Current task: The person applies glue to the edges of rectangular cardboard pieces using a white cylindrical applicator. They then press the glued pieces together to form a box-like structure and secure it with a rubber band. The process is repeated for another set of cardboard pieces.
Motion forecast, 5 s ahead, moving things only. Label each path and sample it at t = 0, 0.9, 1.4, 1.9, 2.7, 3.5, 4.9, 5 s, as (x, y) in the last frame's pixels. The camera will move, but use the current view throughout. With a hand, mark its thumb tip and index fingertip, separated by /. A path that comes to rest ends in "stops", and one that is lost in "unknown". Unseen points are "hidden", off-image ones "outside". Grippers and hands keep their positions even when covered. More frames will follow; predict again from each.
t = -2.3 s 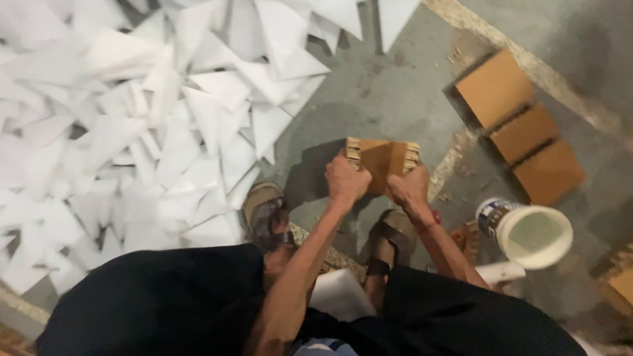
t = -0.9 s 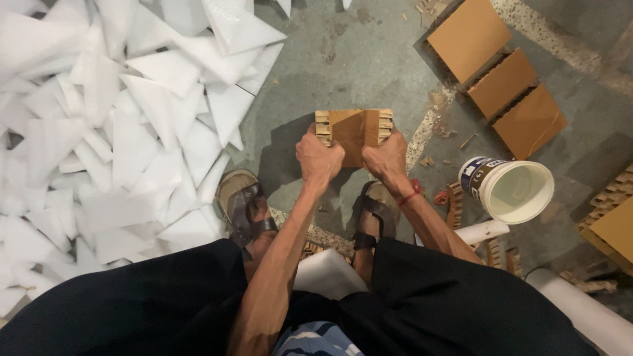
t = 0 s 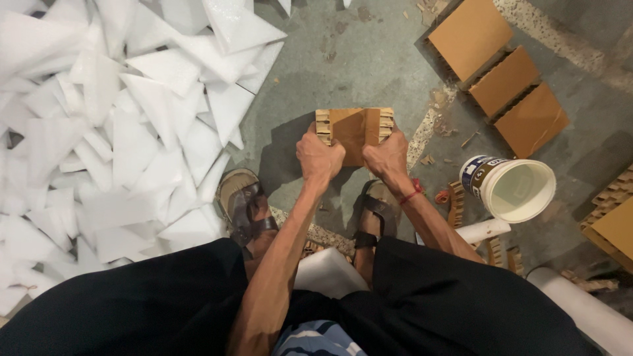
U-shaped honeycomb cardboard assembly: (354, 134) (358, 135) (359, 132) (361, 136) (381, 123) (392, 131) (388, 126) (388, 125)
left hand: (333, 140)/(326, 127) (337, 142)/(329, 131) (335, 139)/(322, 131) (343, 145)/(334, 134) (359, 140)/(353, 99) (362, 118)/(363, 97) (367, 115)/(359, 101) (367, 116)/(359, 102)
right hand: (369, 141)/(374, 121) (371, 143)/(375, 128) (366, 138)/(366, 129) (376, 144)/(380, 134) (373, 169)/(387, 148) (376, 175)/(410, 144) (377, 159)/(391, 144) (377, 159)/(389, 146)

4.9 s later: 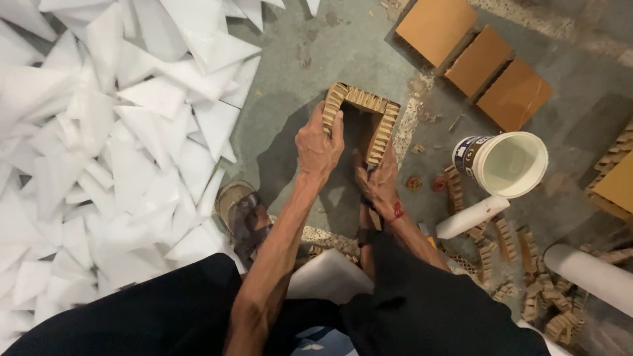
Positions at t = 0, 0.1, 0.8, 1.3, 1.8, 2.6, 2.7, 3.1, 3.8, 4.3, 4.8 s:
U-shaped honeycomb cardboard assembly: (360, 119) (360, 118) (358, 123) (357, 123) (357, 126) (372, 125) (371, 128) (375, 118) (385, 134) (388, 142) (385, 141)
left hand: (338, 113)/(328, 101) (338, 113)/(328, 102) (330, 116)/(326, 101) (302, 118)/(326, 101) (314, 122)/(320, 107) (401, 164)/(329, 113) (395, 165)/(330, 114) (393, 151)/(339, 104) (390, 176)/(358, 107) (394, 182)/(357, 112) (396, 181)/(353, 118)
right hand: (357, 153)/(368, 136) (358, 153)/(366, 137) (358, 158)/(378, 133) (359, 158)/(371, 138) (358, 162)/(371, 141) (367, 183)/(373, 161) (366, 191)/(378, 165) (448, 256)/(452, 244) (434, 200)/(437, 194) (427, 203)/(430, 197) (436, 206)/(444, 205)

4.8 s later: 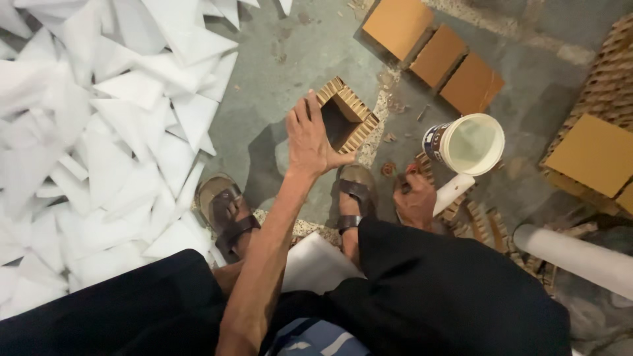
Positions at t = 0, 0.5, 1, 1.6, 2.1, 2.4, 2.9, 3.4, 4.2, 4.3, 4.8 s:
U-shaped honeycomb cardboard assembly: (340, 116) (340, 116) (315, 110) (320, 114) (329, 107) (318, 110) (322, 110) stops
thin green rubber band: hidden hidden (385, 129) hidden hidden hidden (370, 88) (340, 67) (341, 66) (341, 66) (347, 70)
left hand: (354, 156)/(308, 93) (354, 154)/(309, 93) (279, 117)/(305, 117) (283, 129)/(307, 122) (278, 125)/(274, 116) (307, 122)/(281, 99) (301, 104)/(282, 82) (290, 97)/(287, 79) stops
right hand: (397, 182)/(404, 181) (390, 177)/(395, 174) (382, 142)/(385, 130) (358, 115)/(357, 107) (313, 145)/(360, 81) (305, 141)/(351, 83) (364, 106)/(372, 89) (356, 75)/(337, 68) (355, 73)/(336, 63) (355, 75)/(337, 64) (355, 77)/(343, 65)

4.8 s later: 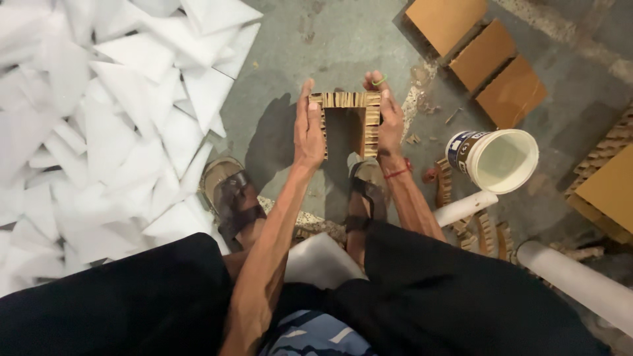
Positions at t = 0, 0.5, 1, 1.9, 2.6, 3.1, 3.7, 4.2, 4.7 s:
U-shaped honeycomb cardboard assembly: (345, 120) (347, 116) (342, 121) (344, 128) (341, 124) (337, 131) (330, 121) (326, 117) (331, 116)
thin green rubber band: (379, 81) (385, 84) (382, 103) (375, 143) (382, 148) (409, 144) (379, 136) (353, 121) (337, 112)
left hand: (311, 103)/(309, 81) (314, 102)/(311, 80) (356, 133)/(304, 107) (375, 161)/(361, 120) (373, 164)/(368, 138) (373, 166)/(338, 123) (361, 139)/(330, 94) (334, 149)/(312, 99) (329, 144)/(295, 103)
right hand: (386, 92)/(375, 75) (389, 95)/(379, 78) (384, 104)/(375, 89) (378, 144)/(374, 138) (422, 156)/(411, 164) (392, 150)/(413, 115) (331, 165)/(363, 131) (329, 143)/(364, 106) (336, 141)/(348, 84)

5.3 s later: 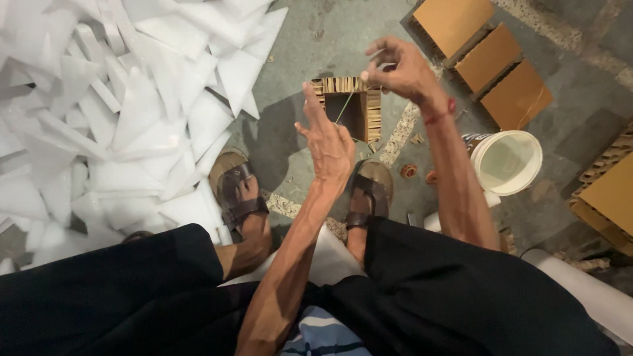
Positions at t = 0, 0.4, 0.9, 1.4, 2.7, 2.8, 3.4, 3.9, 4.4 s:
U-shaped honeycomb cardboard assembly: (346, 105) (344, 102) (338, 99) (340, 100) (335, 109) (334, 108) (345, 107) (368, 82) (363, 81)
thin green rubber band: (347, 103) (336, 97) (330, 100) (331, 80) (336, 154) (319, 146) (338, 104) (360, 58) (362, 61)
left hand: (338, 128)/(303, 89) (319, 109)/(284, 73) (316, 106)/(284, 67) (307, 82)/(283, 55) (319, 154)/(320, 154) (319, 159)/(322, 159) (308, 151)/(286, 126) (338, 76)/(328, 88) (347, 38)/(321, 23)
right hand: (366, 78)/(369, 56) (367, 80)/(370, 69) (337, 94)/(333, 62) (342, 74)/(342, 54) (334, 80)/(336, 76) (334, 80)/(336, 74) (349, 76)/(353, 56) (394, 76)/(406, 60) (378, 39)/(409, 8)

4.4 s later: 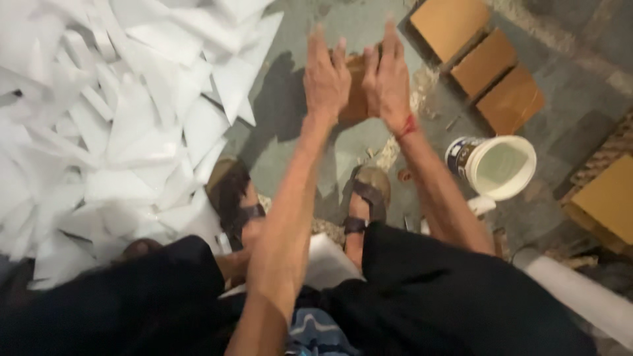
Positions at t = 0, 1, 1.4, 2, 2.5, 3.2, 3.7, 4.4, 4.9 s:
U-shaped honeycomb cardboard assembly: (355, 87) (358, 82) (359, 83) (359, 83) (349, 99) stops
thin green rubber band: (354, 68) (358, 74) (358, 74) (354, 77) (354, 86) (347, 87) stops
left hand: (340, 45)/(315, 30) (335, 45)/(325, 37) (335, 46)/(329, 43) (332, 48)/(324, 43) (342, 52)/(322, 34) (333, 62)/(329, 62) (335, 62)/(323, 68) (326, 62)/(315, 80) (324, 62)/(315, 80)
right hand: (370, 47)/(400, 18) (375, 55)/(386, 38) (374, 57)/(384, 40) (369, 60)/(381, 41) (374, 75)/(389, 64) (374, 75)/(389, 63) (375, 77)/(392, 63) stops

